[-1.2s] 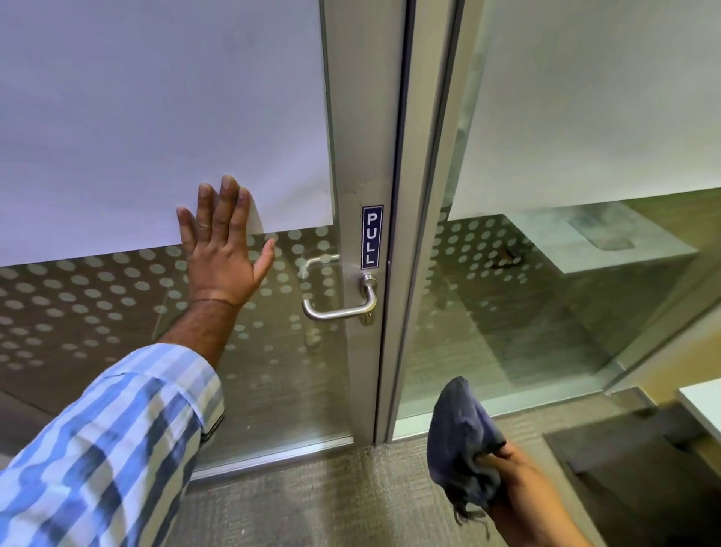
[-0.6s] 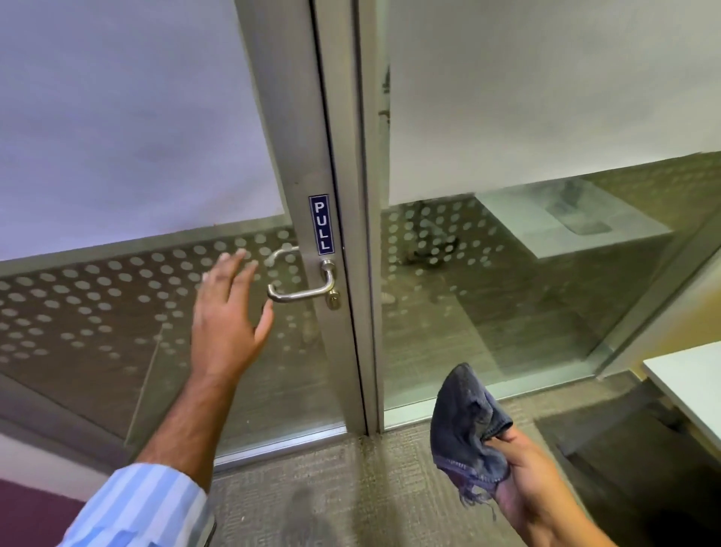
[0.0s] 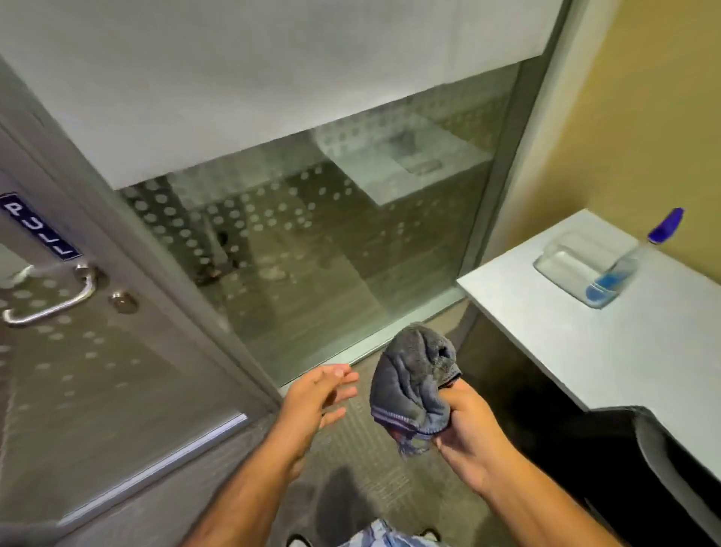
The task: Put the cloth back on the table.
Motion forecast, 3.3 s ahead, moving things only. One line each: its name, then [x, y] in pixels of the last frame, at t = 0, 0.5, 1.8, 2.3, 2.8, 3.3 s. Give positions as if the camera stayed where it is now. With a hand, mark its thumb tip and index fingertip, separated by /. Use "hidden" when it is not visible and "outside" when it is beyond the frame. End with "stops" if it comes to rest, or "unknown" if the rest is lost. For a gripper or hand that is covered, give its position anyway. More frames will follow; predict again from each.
dark grey cloth: [412, 386] [532, 338] [593, 243] [590, 245] [580, 256] [588, 245]
left hand: [341, 371]/[353, 373] [494, 330]/[500, 334] [566, 249]/[576, 240] [575, 247]/[572, 240] [554, 268]/[558, 258] [561, 259]/[568, 243]
right hand: [414, 395]/[403, 372] [549, 344]/[538, 324] [598, 251]/[608, 250] [588, 250]/[597, 251] [564, 274]/[570, 272] [564, 258]/[571, 252]

